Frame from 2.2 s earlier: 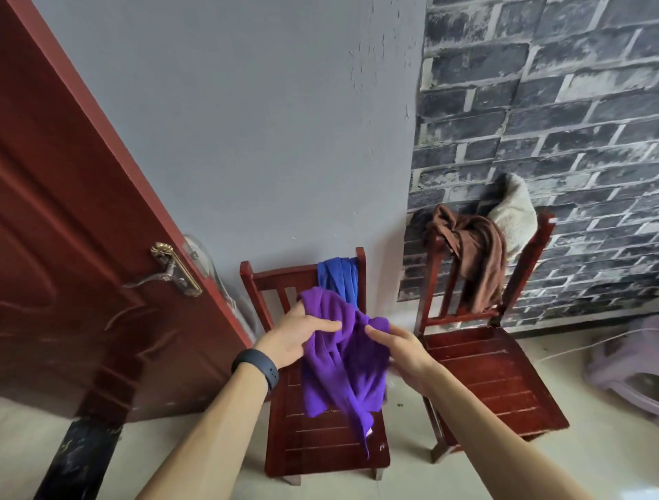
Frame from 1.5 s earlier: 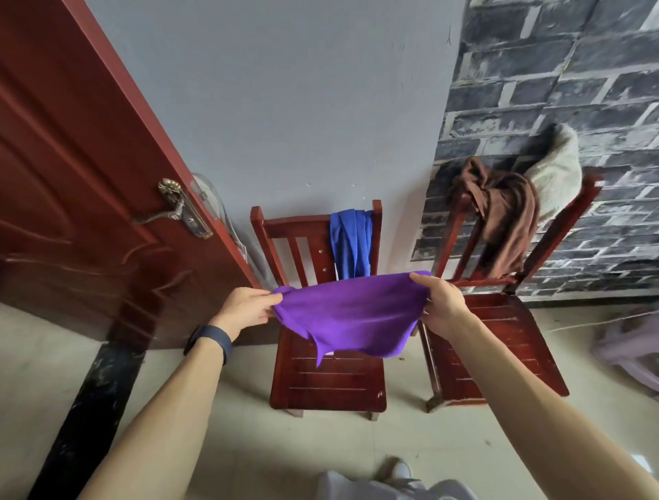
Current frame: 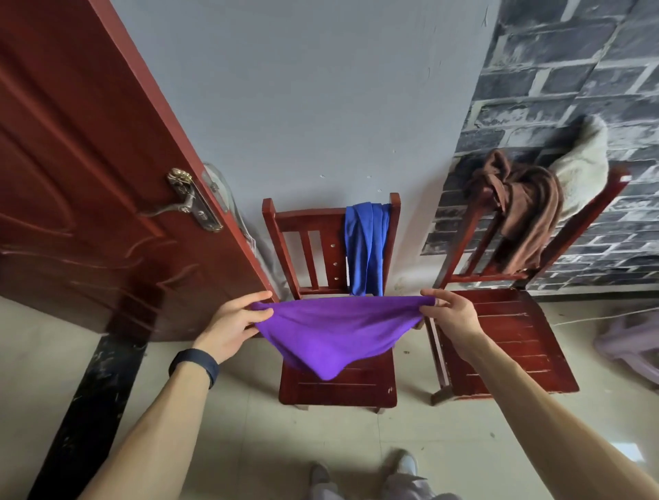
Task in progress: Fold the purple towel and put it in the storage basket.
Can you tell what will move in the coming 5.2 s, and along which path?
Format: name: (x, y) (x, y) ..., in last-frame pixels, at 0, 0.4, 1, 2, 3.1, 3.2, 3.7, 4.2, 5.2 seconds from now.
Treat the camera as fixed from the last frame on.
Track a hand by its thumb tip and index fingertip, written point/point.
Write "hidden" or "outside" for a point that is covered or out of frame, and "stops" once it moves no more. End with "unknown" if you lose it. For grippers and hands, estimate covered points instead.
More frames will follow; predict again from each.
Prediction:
purple towel: (340, 330) (323, 321) (327, 383) (339, 341) (339, 341) (339, 340) (337, 337) (338, 340) (331, 339)
left hand: (272, 316)/(275, 296) (247, 311)/(252, 304) (264, 349)/(264, 348) (301, 371)/(290, 374) (297, 384)/(288, 390) (299, 384)/(295, 391) (293, 377)/(289, 379) (299, 377)/(295, 370) (280, 364)/(281, 365)
right hand: (425, 314)/(423, 298) (417, 304)/(404, 300) (418, 353)/(415, 353) (378, 375)/(389, 381) (374, 380)/(384, 382) (375, 382)/(380, 379) (381, 371)/(385, 372) (376, 382)/(386, 384) (394, 376)/(394, 372)

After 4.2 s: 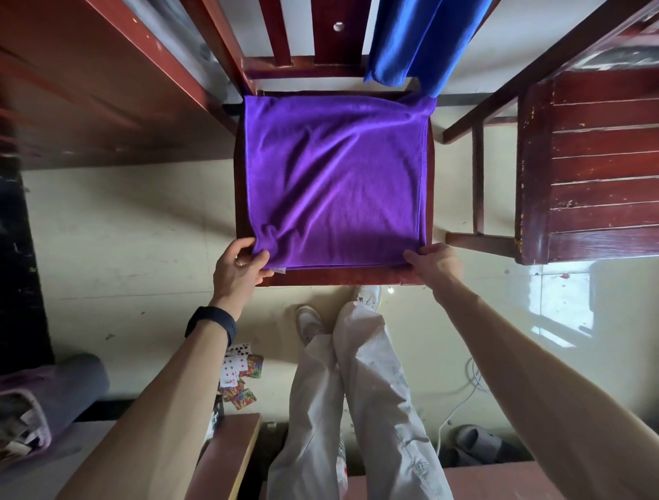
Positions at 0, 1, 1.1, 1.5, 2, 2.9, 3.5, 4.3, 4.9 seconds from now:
purple towel: (338, 182) (333, 199) (332, 215) (321, 393) (326, 473) hidden outside (356, 127) (336, 241)
left hand: (268, 254)/(260, 242) (217, 260)/(221, 259) (199, 266)/(200, 265) (42, 411)/(18, 377) outside/(28, 441) unknown
right hand: (403, 251)/(417, 252) (464, 271)/(469, 265) (496, 273)/(494, 265) (628, 374)/(594, 337) outside unknown

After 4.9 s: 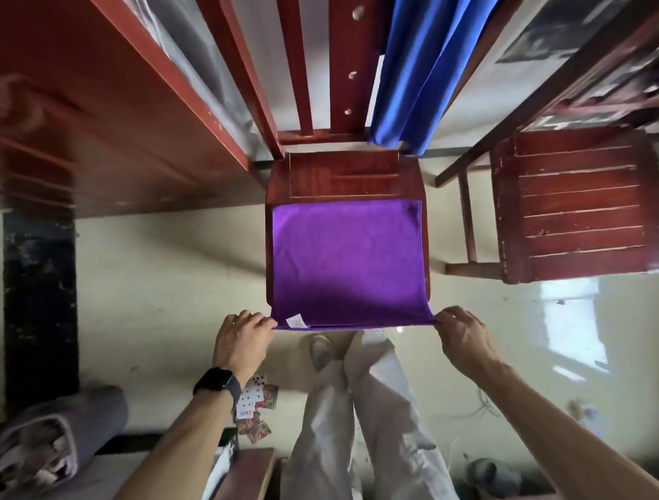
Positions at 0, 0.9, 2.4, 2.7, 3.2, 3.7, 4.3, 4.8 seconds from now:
purple towel: (349, 264) (346, 233) (349, 237) (356, 226) (356, 229) (357, 244) (366, 272) (365, 249)
left hand: (271, 332)/(271, 335) (275, 197)/(274, 205) (315, 229)/(300, 205) (347, 193)/(362, 165) (332, 300)/(324, 301) (326, 314)/(315, 312) (337, 334)/(336, 327) (328, 215)/(327, 232)
right hand: (444, 330)/(438, 324) (422, 198)/(421, 204) (383, 233)/(400, 210) (379, 281)/(404, 267) (389, 296)/(396, 299) (393, 314)/(404, 314) (414, 335)/(408, 318) (406, 222)/(403, 234)

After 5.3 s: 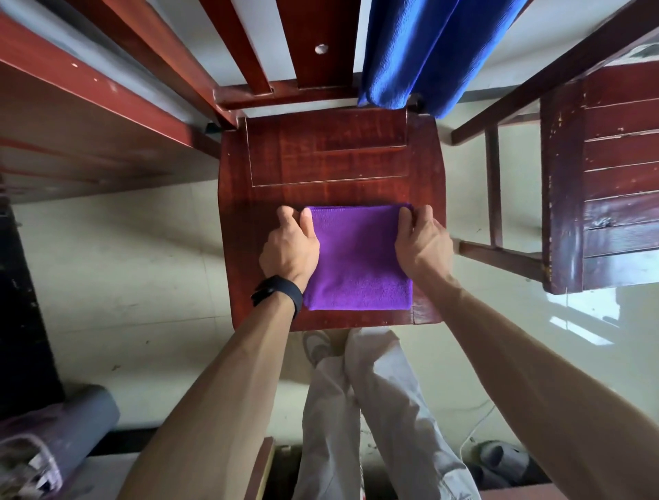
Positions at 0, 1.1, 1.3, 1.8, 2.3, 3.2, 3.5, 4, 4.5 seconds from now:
purple towel: (358, 258) (355, 258) (355, 259) (408, 308) hidden hidden hidden hidden outside
left hand: (304, 208)/(293, 216) (315, 244)/(298, 239) (315, 246)/(305, 241) (334, 292)/(338, 263) unknown
right hand: (408, 209)/(415, 222) (391, 253)/(405, 244) (390, 257)/(397, 247) (499, 324)/(491, 289) unknown

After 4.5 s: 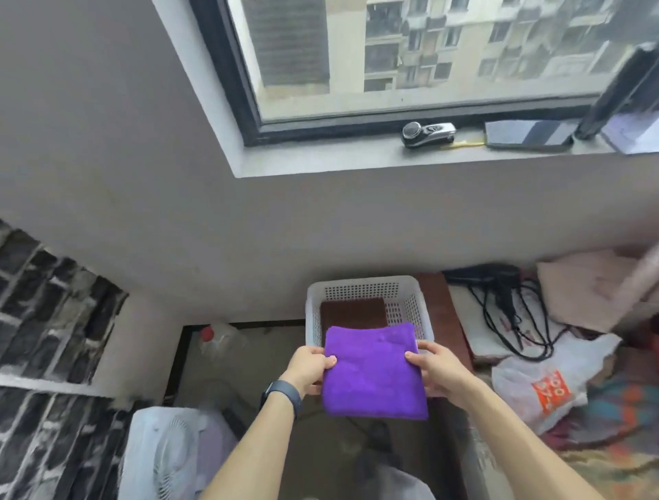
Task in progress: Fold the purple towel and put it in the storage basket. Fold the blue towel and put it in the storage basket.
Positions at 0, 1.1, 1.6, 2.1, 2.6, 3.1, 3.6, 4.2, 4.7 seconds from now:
purple towel: (374, 371) (356, 326) (352, 322) (352, 322) (352, 322) (352, 322) hidden hidden hidden
left hand: (335, 359)/(331, 353) (331, 317)/(324, 312) (356, 319)/(348, 300) (354, 321)/(345, 302) (323, 329)/(318, 312) outside unknown
right hand: (405, 354)/(403, 348) (379, 310)/(387, 306) (369, 318)/(372, 300) (364, 320)/(368, 301) (349, 320)/(340, 306) outside unknown

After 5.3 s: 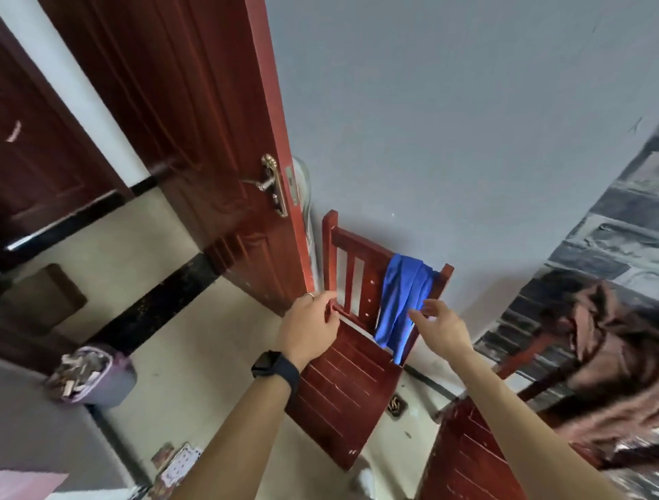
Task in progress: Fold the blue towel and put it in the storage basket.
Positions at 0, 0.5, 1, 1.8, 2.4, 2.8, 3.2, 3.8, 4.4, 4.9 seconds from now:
blue towel: (402, 302) (405, 295) (384, 283) (260, 374) (303, 319) (301, 336) (294, 306) (317, 309) (318, 322) (317, 320)
left hand: (335, 309)/(338, 291) (363, 269)/(378, 239) (356, 241)/(360, 250) (269, 307)/(281, 295) (263, 260)/(273, 251) (282, 255)/(288, 259) (299, 266)/(314, 251) (277, 228)/(290, 214) (261, 249)/(268, 239) (253, 247)/(263, 238)
right hand: (411, 310)/(422, 304) (397, 275)/(420, 294) (374, 268)/(379, 275) (266, 324)/(277, 333) (307, 319)/(308, 327) (331, 323)/(325, 317) (316, 325)/(311, 348) (333, 336)/(328, 330) (398, 344)/(394, 345) (395, 344)/(405, 332)

